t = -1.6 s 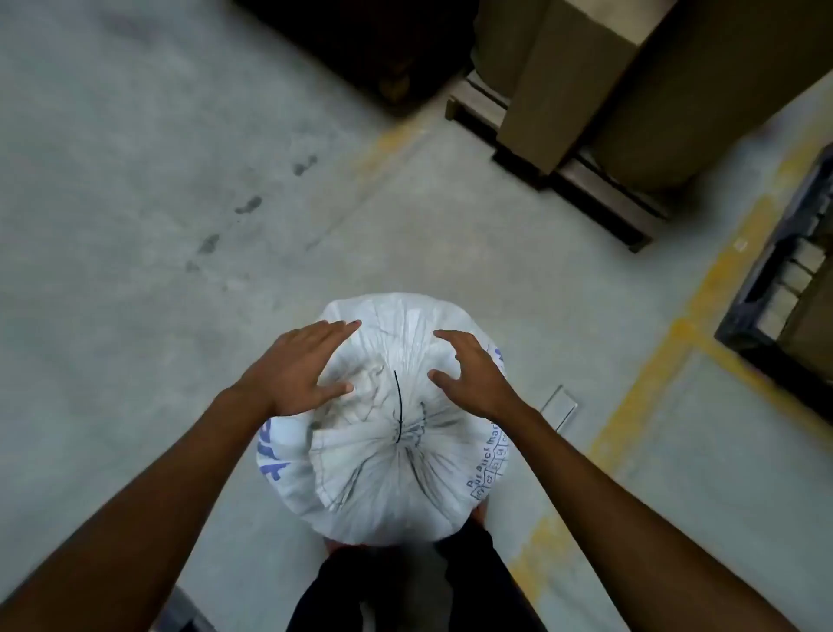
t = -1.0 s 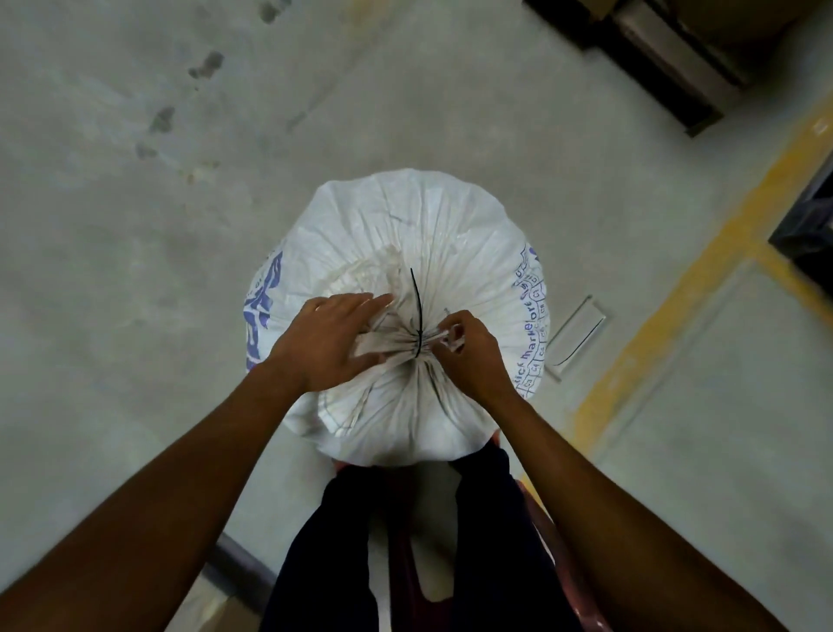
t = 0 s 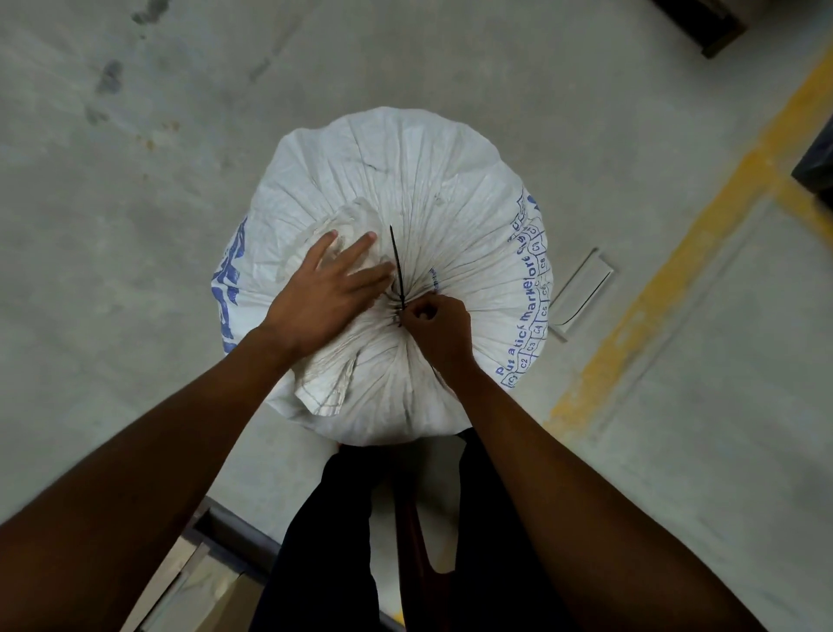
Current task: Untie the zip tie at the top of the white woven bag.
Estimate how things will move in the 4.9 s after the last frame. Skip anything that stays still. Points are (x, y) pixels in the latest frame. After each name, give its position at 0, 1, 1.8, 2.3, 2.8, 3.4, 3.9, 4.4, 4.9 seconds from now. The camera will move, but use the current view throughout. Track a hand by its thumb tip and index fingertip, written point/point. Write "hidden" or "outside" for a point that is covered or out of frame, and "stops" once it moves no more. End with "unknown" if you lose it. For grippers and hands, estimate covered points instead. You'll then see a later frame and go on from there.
black zip tie: (401, 287) (430, 336) (406, 281) (400, 270) (402, 258) (418, 278) (425, 284) (447, 283) (582, 293)
left hand: (367, 293)/(387, 274) (399, 297)/(399, 295) (401, 254)/(405, 255) (397, 241)/(402, 241) (389, 231)/(384, 237) (400, 241)/(397, 244) (400, 244)/(395, 248) (415, 248)/(408, 262) (572, 250)/(556, 253)
right hand: (407, 320)/(408, 321) (425, 356)/(429, 346) (430, 286)/(425, 282) (403, 281)/(400, 284) (416, 270)/(410, 275) (442, 270)/(454, 280) (460, 277)/(472, 291) (496, 261)/(481, 252) (622, 271)/(612, 271)

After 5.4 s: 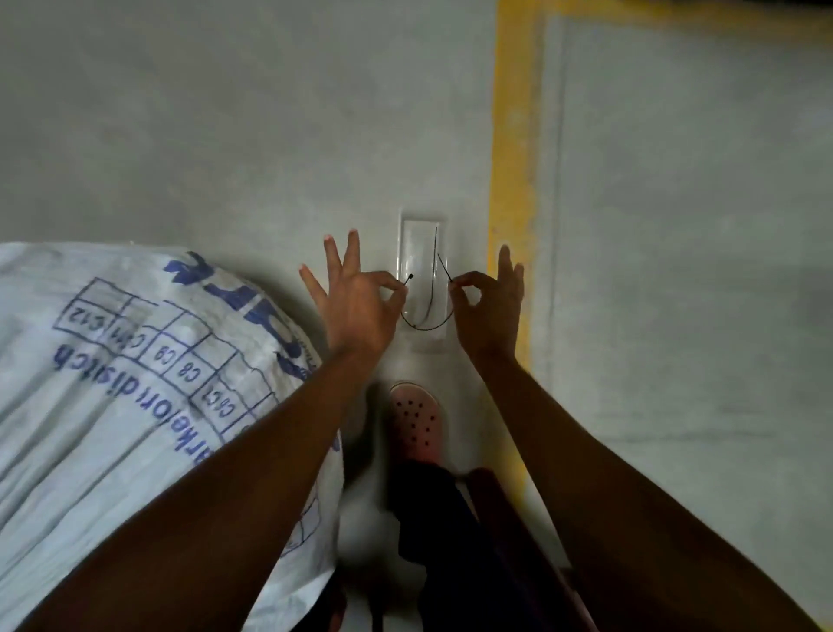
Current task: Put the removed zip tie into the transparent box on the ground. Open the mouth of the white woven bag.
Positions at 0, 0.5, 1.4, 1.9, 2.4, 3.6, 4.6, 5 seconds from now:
black zip tie: (428, 328) (423, 307) (413, 317) (413, 317) hidden hidden hidden hidden
white woven bag with blue print: (150, 424) (150, 424) (150, 424) (150, 424) (150, 424) (160, 450) (173, 434) (181, 422)
left hand: (402, 288)/(399, 288) (406, 280)/(401, 283) (366, 274)/(341, 180) outside outside outside outside outside
right hand: (456, 286)/(453, 283) (441, 279)/(437, 278) (399, 297)/(413, 200) outside outside outside outside outside

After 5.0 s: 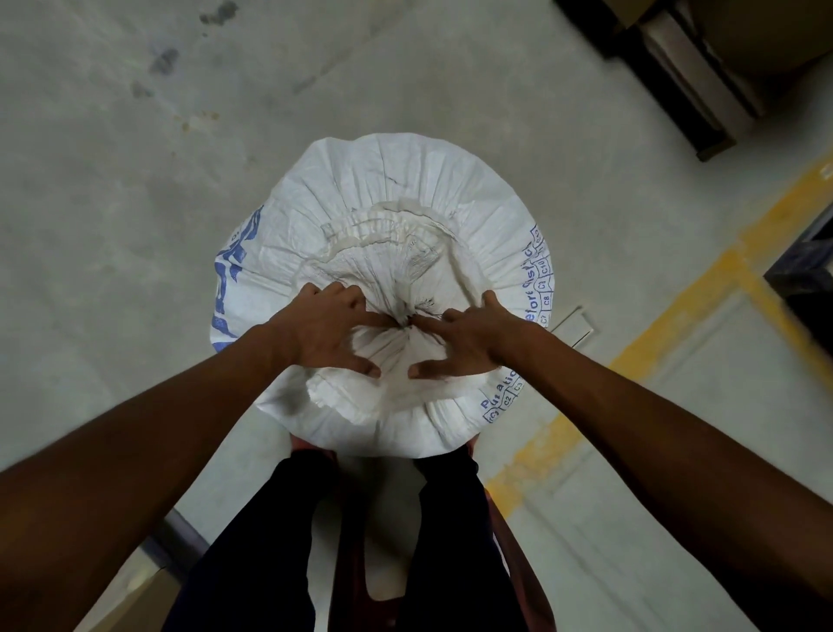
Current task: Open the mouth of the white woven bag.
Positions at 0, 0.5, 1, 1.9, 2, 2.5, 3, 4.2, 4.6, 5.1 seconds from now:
white woven bag with blue print: (384, 297) (383, 297) (379, 297) (378, 294) (378, 294) (380, 295) (375, 294) (373, 288) (370, 290) (363, 285)
left hand: (381, 374)/(393, 321) (393, 377)/(385, 338) (402, 376)/(413, 324) (408, 389)/(404, 330) (403, 384)/(399, 331) (380, 389)/(371, 354) (384, 394)/(367, 367) (360, 256)/(351, 251) (344, 208)/(355, 208) (356, 157)/(321, 195)
right hand: (410, 372)/(410, 315) (450, 378)/(468, 346) (453, 379)/(436, 332) (483, 384)/(475, 366) (473, 386)/(463, 356) (467, 371)/(488, 373) (452, 403)/(447, 385) (489, 271)/(482, 270) (491, 248)/(476, 254) (465, 208)/(455, 237)

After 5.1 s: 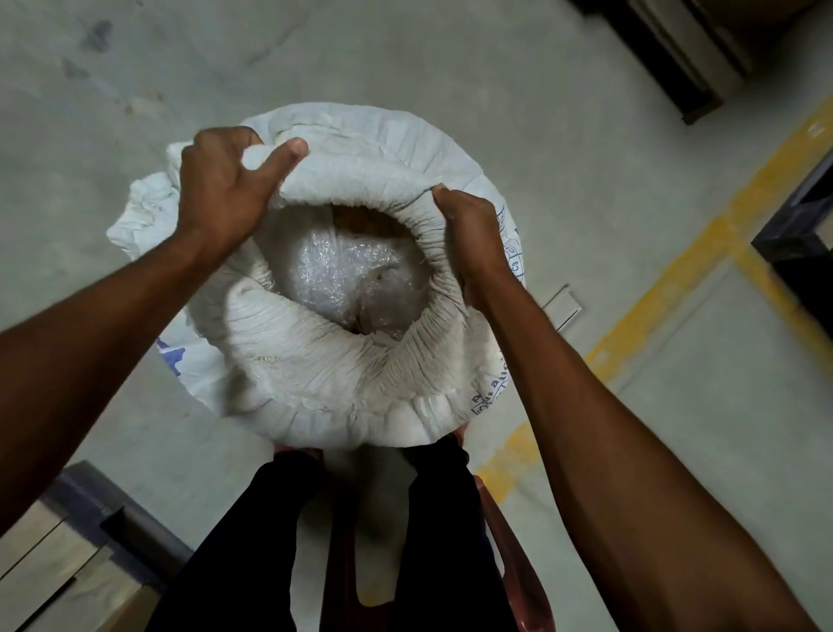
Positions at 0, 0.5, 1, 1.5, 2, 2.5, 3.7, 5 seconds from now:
left hand: (295, 133)/(262, 181) (282, 110)/(241, 173) (307, 205)/(277, 184) (262, 231)/(253, 265) (282, 238)/(276, 248) (209, 153)/(207, 223) (190, 219)/(211, 269) (186, 197)/(195, 259)
right hand: (429, 188)/(421, 221) (450, 156)/(435, 216) (423, 207)/(441, 241) (456, 279)/(450, 286) (488, 237)/(466, 238) (507, 186)/(471, 227) (494, 276)/(467, 270) (515, 241)/(468, 265)

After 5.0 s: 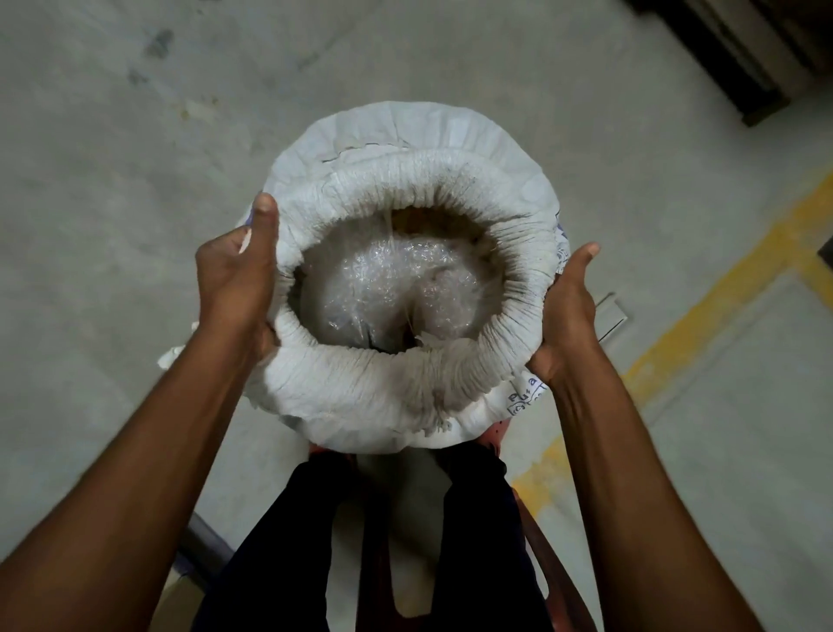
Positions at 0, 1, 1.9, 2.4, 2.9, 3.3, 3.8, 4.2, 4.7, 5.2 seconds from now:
white woven bag with blue print: (397, 279) (394, 278) (388, 255) (394, 261) (396, 265) (399, 267) (404, 275) (405, 282) (401, 288) (405, 282)
left hand: (263, 191)/(268, 253) (366, 233)/(337, 213) (281, 64)/(257, 105) (307, 107)/(281, 123) (366, 229)/(346, 216) (396, 336)/(354, 335) (394, 391)/(410, 338) (385, 402)/(387, 363) (363, 396)/(286, 380) (390, 405)/(381, 367)
right hand: (590, 242)/(533, 267) (449, 233)/(477, 193) (484, 85)/(506, 124) (480, 104)/(500, 110) (480, 135)/(498, 138) (472, 158)/(492, 130) (451, 408)/(450, 346) (478, 448)/(484, 398) (482, 445)/(510, 410) (468, 412)/(477, 373)

